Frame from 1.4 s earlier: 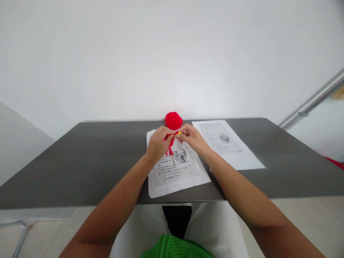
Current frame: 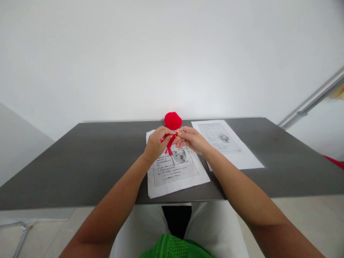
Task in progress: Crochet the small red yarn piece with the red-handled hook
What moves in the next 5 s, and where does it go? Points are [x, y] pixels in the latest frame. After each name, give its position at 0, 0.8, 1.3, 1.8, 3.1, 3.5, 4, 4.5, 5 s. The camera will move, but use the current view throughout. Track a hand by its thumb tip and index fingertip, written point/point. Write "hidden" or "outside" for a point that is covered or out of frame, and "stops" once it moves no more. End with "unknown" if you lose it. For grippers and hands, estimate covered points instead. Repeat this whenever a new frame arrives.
small red crochet piece: [170, 140] [172, 140] [172, 142] [173, 143] [174, 136] [167, 129] [166, 132] stops
red-handled crochet hook: [170, 153] [170, 153] [170, 153] [170, 153] [170, 153] [170, 153] [182, 142] [192, 123] [186, 137]
yellow stitch marker: [177, 134] [177, 134] [175, 136] [175, 133] [176, 128] [167, 120] [165, 123] [169, 126] [167, 125]
left hand: [170, 134]/[174, 136] [173, 138]/[176, 141] [171, 138]/[175, 141] [174, 136]/[172, 137] [173, 134]/[170, 131] [169, 132]/[164, 127] stops
right hand: [175, 133]/[178, 135] [174, 134]/[179, 135] [173, 135]/[178, 136] [174, 130]/[178, 136] [176, 131]/[179, 135] [173, 137]/[175, 141] [185, 144]/[182, 144] [188, 123]/[189, 123] [180, 125]/[185, 140]

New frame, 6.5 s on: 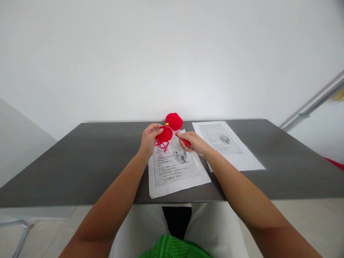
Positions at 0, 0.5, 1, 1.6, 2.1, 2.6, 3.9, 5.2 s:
small red crochet piece: [165, 134] [165, 133] [165, 134] [166, 140] [168, 136] [171, 140] [182, 148] [181, 134]
red-handled crochet hook: [185, 141] [185, 141] [185, 141] [185, 144] [185, 132] [188, 135] [194, 134] [199, 135]
yellow stitch marker: [167, 124] [166, 124] [168, 125] [172, 133] [172, 129] [175, 130] hidden [180, 123]
left hand: [165, 130]/[162, 128] [164, 130]/[161, 128] [165, 130]/[162, 128] [170, 130]/[167, 131] [168, 128]/[165, 131] [171, 129]/[169, 132] [167, 132]/[167, 136] [168, 130]/[168, 131]
right hand: [175, 132]/[185, 147] [175, 132]/[186, 147] [175, 132]/[186, 147] [173, 136]/[185, 149] [178, 134]/[176, 128] [173, 138]/[176, 130] [184, 144]/[184, 143] [183, 130]/[185, 139]

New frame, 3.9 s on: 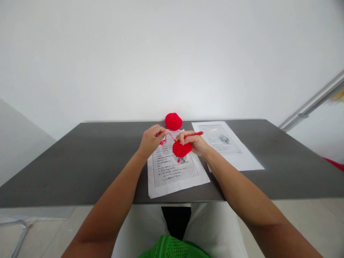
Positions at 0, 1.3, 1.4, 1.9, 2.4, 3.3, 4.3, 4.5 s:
small red crochet piece: [182, 148] [181, 134] [180, 134] [175, 139] [169, 148] [169, 142] stops
red-handled crochet hook: [193, 134] [199, 135] [198, 136] [192, 144] [185, 151] [188, 147] [190, 142] [189, 143]
yellow stitch marker: hidden [179, 123] [179, 124] [175, 128] [168, 137] [172, 128] [171, 130] [170, 131]
left hand: [166, 132]/[166, 136] [167, 130]/[168, 131] [162, 126]/[163, 124] [155, 121]/[156, 122] [154, 120]/[159, 115] [173, 134]/[174, 128] [173, 134]/[173, 130] [172, 134]/[171, 132]
right hand: [183, 144]/[183, 143] [183, 130]/[185, 139] [183, 130]/[183, 140] [177, 137]/[178, 147] [170, 146]/[172, 155] [174, 144]/[173, 148] [178, 137]/[172, 139] [179, 139]/[172, 139]

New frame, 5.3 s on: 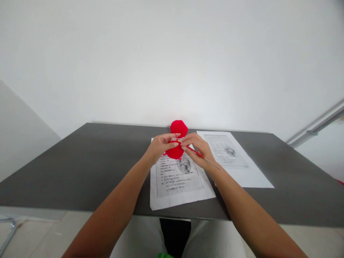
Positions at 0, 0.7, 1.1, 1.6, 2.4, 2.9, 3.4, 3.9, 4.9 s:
red-handled crochet hook: [196, 153] [200, 145] [202, 142] [203, 143] [197, 149] [190, 153] [189, 154] [186, 151] [190, 150]
left hand: [180, 145]/[181, 136] [179, 144]/[179, 137] [178, 144]/[178, 138] [178, 146]/[179, 140] [176, 144]/[178, 139] [178, 144]/[176, 138] [177, 142]/[177, 138] [171, 141]/[173, 137] [176, 147]/[174, 145]
right hand: [183, 147]/[181, 148] [184, 143]/[183, 142] [187, 142]/[185, 142] [189, 144]/[188, 146] [183, 147]/[182, 149] [182, 150]/[178, 148] [180, 149]/[175, 146] stops

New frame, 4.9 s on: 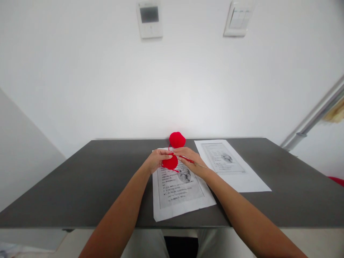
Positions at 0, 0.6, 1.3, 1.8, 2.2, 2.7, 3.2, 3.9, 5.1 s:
small red crochet piece: [170, 162] [170, 160] [171, 158] [168, 160] [162, 160] [160, 162] [165, 161] [171, 161] [171, 161]
red-handled crochet hook: [187, 160] [191, 157] [182, 165] [188, 159] [193, 155] [193, 154] [194, 153] [191, 156] [196, 154]
yellow stitch marker: hidden [175, 154] hidden hidden [170, 153] [169, 158] [173, 155] hidden hidden
left hand: [175, 158]/[173, 155] [176, 155]/[175, 149] [176, 152]/[176, 146] [173, 154]/[176, 149] [169, 154]/[172, 147] [166, 156]/[171, 152] [171, 156]/[173, 151] [176, 156]/[175, 149] [175, 156]/[175, 153]
right hand: [179, 159]/[173, 156] [180, 155]/[175, 155] [176, 159]/[173, 158] [178, 157]/[175, 155] [180, 152]/[178, 152] [182, 154]/[180, 153] [183, 152]/[180, 152] [180, 154]/[178, 154] [184, 153]/[183, 156]

